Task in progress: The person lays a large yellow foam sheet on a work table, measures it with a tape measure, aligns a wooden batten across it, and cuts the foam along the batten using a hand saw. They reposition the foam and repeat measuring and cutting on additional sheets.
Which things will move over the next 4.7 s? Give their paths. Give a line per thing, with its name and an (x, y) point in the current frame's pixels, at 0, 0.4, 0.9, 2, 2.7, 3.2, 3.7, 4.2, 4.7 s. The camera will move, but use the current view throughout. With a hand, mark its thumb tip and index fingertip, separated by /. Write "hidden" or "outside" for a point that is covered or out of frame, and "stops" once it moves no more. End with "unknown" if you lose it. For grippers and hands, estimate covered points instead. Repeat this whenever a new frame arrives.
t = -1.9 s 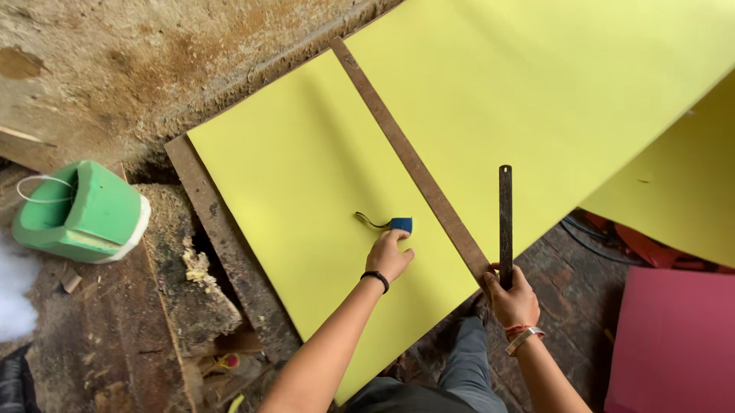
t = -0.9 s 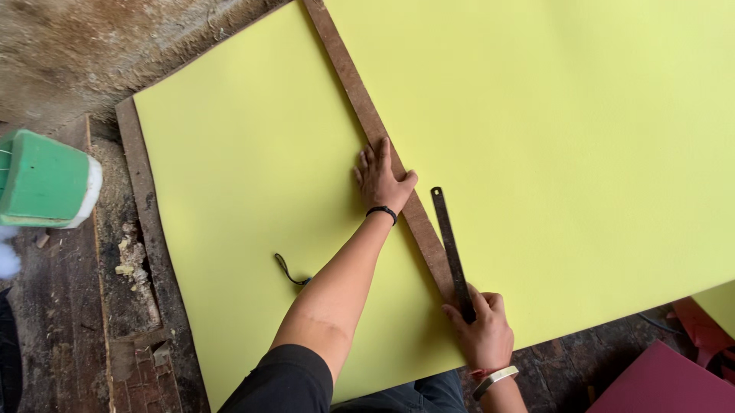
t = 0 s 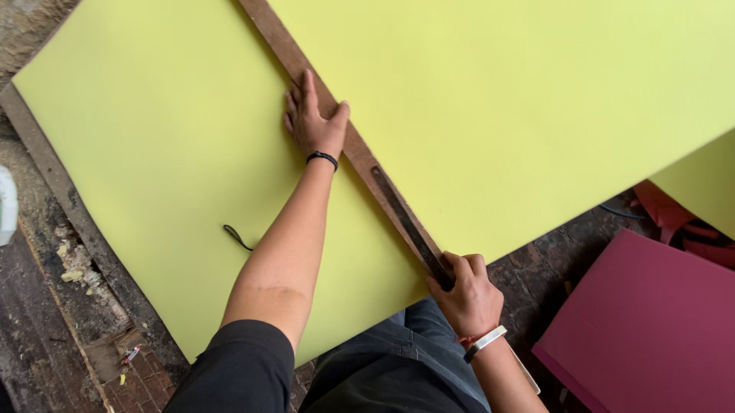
wooden batten: (358, 155) (355, 162) (364, 175) (366, 177) (324, 103) (351, 139) (364, 159) (358, 153) (356, 150)
steel ruler-like blade: (410, 226) (400, 231) (450, 193) (412, 193) (396, 187) (441, 168) (493, 141) (403, 203) (402, 206)
left hand: (346, 105)/(305, 69) (338, 106)/(298, 71) (352, 122)/(309, 93) (362, 142)/(322, 115) (344, 103)/(300, 71) stops
right hand: (430, 281)/(447, 256) (420, 285)/(438, 261) (430, 257)/(446, 257) (408, 261)/(438, 243) (391, 240)/(408, 233) (432, 234)/(440, 223) (483, 220)/(481, 216) (420, 271)/(444, 254) (426, 270)/(450, 253)

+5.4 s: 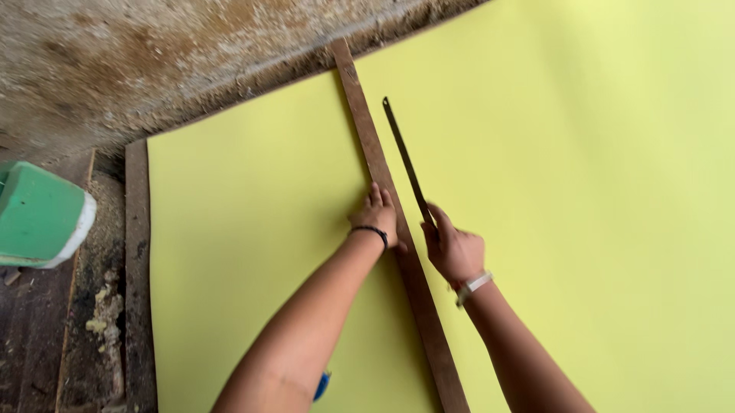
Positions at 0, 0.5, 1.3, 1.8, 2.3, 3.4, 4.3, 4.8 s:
wooden batten: (397, 229) (384, 185) (405, 229) (433, 319) (452, 301) (633, 341) outside outside
steel ruler-like blade: (408, 163) (365, 92) (416, 238) outside outside (696, 401) outside (582, 247)
blue tape measure: (323, 384) (323, 384) (323, 384) (323, 384) (320, 389) hidden (585, 402) (612, 353)
large yellow foam sheet: (482, 206) (482, 206) (482, 206) (482, 206) (482, 206) (729, 178) (702, 135) (625, 200)
left hand: (406, 253)/(382, 186) (410, 262)/(387, 195) (410, 250)/(388, 188) (405, 237)/(389, 193) (362, 363)/(359, 330) outside (527, 349)/(537, 342) (578, 308)/(548, 316)
right hand: (424, 223)/(428, 202) (375, 121)/(373, 101) (438, 296)/(429, 263) outside outside outside outside (608, 326)/(600, 328)

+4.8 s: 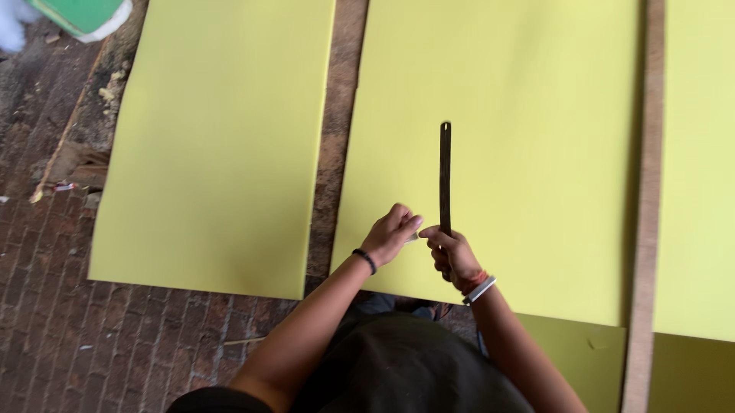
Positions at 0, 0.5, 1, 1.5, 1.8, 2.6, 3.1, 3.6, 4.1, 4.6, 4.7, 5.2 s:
steel ruler-like blade: (446, 184) (531, 173) (602, 192) (623, 214) (632, 223) (633, 239) (598, 281) (595, 270) (590, 278) (595, 150) (581, 140) (587, 134)
blue tape measure: (408, 231) (338, 204) (330, 196) (332, 188) (326, 189) (334, 192) (328, 199) (325, 198) (321, 199) (338, 101) (343, 78) (347, 72)
left hand: (420, 217)/(407, 223) (356, 213)/(350, 212) (339, 200)/(339, 201) (341, 192)/(340, 191) (336, 193)/(335, 192) (342, 195)/(344, 195) (336, 204)/(335, 201) (333, 204)/(333, 203) (329, 207)/(331, 205) (348, 108)/(349, 105) (352, 87)/(353, 85) (354, 80)/(355, 80)
right hand: (434, 238)/(431, 239) (474, 218)/(489, 223) (532, 216)/(547, 216) (571, 214)/(587, 217) (589, 213)/(603, 219) (631, 258)/(593, 265) (594, 321)/(598, 317) (597, 307)/(601, 301) (594, 321)/(599, 316) (577, 194)/(581, 188) (564, 180)/(566, 178) (574, 177)/(575, 175)

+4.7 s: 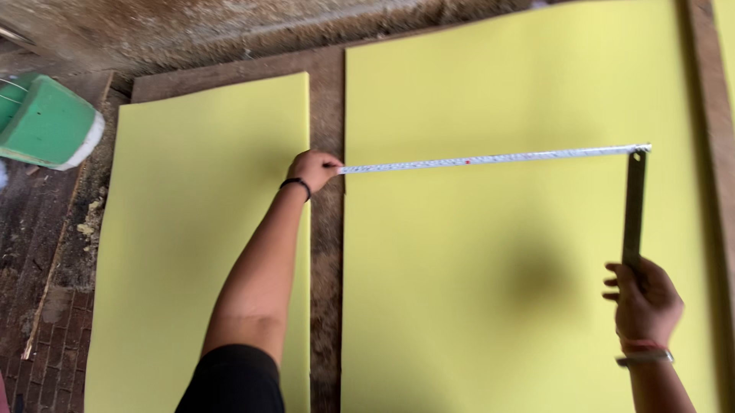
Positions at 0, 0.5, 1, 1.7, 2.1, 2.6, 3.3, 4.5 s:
wooden batten: (718, 126) (718, 126) (718, 126) (718, 126) outside outside outside (700, 339)
steel ruler-like blade: (634, 212) (639, 196) (673, 191) (661, 179) outside (618, 326) (591, 305) (601, 386)
blue tape measure: (328, 166) (332, 153) (332, 156) (330, 159) (352, 179) (442, 253) (439, 261) (439, 261)
left hand: (341, 170)/(342, 167) (343, 159)/(345, 157) (342, 163)/(344, 159) (337, 166)/(337, 164) (359, 182)/(360, 180) (468, 230)/(457, 205) (602, 246)/(585, 191) (596, 244)/(577, 192)
right hand: (620, 267)/(622, 261) (630, 253)/(632, 249) (673, 242)/(679, 230) (679, 230)/(671, 222) outside (632, 364)/(664, 357) (597, 347)/(625, 334) outside/(637, 408)

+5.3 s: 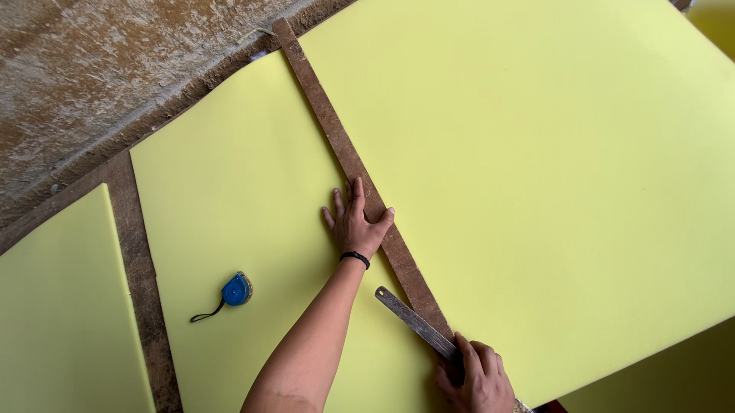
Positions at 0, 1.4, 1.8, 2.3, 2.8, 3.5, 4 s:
wooden batten: (373, 206) (374, 183) (362, 161) (359, 152) (358, 154) (404, 251) (420, 264)
steel ruler-like blade: (423, 328) (399, 99) (326, 55) (317, 45) (318, 58) (450, 314) outside
left hand: (393, 212)/(357, 177) (393, 219)/(359, 151) (396, 228)/(363, 160) (398, 229)/(364, 159) (395, 224)/(362, 157) (389, 215)/(358, 150) (390, 224)/(374, 198)
right hand: (442, 370)/(459, 330) (395, 160)/(398, 145) (352, 87)/(354, 75) (341, 82)/(342, 64) (337, 88)/(328, 68) (498, 408)/(484, 365) outside

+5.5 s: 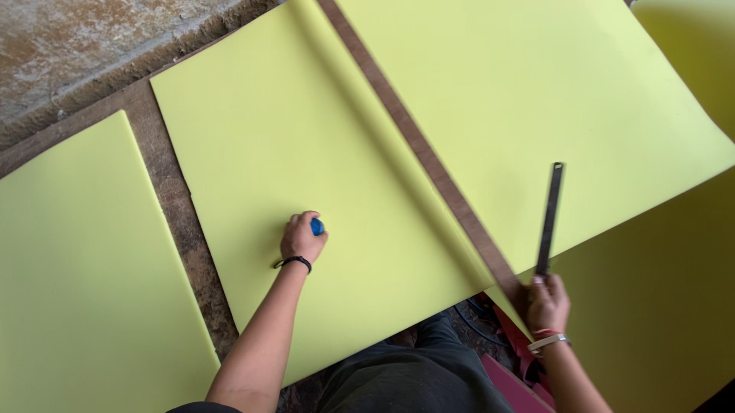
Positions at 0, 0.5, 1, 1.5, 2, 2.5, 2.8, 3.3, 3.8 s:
wooden batten: (431, 166) (472, 132) (449, 159) stops
steel ruler-like blade: (550, 220) (585, 156) (385, 188) (436, 162) (441, 162) (488, 154) (419, 183) (362, 112) (337, 96)
blue tape measure: (315, 226) (372, 252) (378, 256) (203, 314) (204, 313) (229, 302) (249, 298) (339, 365) hidden
cut yellow foam panel: (310, 184) (310, 184) (310, 184) (310, 184) (310, 184) (310, 184) (310, 184) (266, 178) (238, 260)
left hand: (324, 232)/(316, 215) (373, 249)/(379, 240) (397, 252)/(376, 234) (226, 309)/(222, 308) (227, 305)/(225, 303) (251, 291)/(250, 287) (267, 289)/(265, 290) (319, 317)/(355, 325) outside/(200, 402)
right hand: (537, 280)/(531, 282) (568, 224)/(568, 215) (402, 241)/(401, 240) (435, 211)/(453, 208) (443, 205)/(453, 204) (465, 201)/(463, 197) (435, 218)/(450, 213) (338, 187)/(336, 189) (307, 126)/(287, 126)

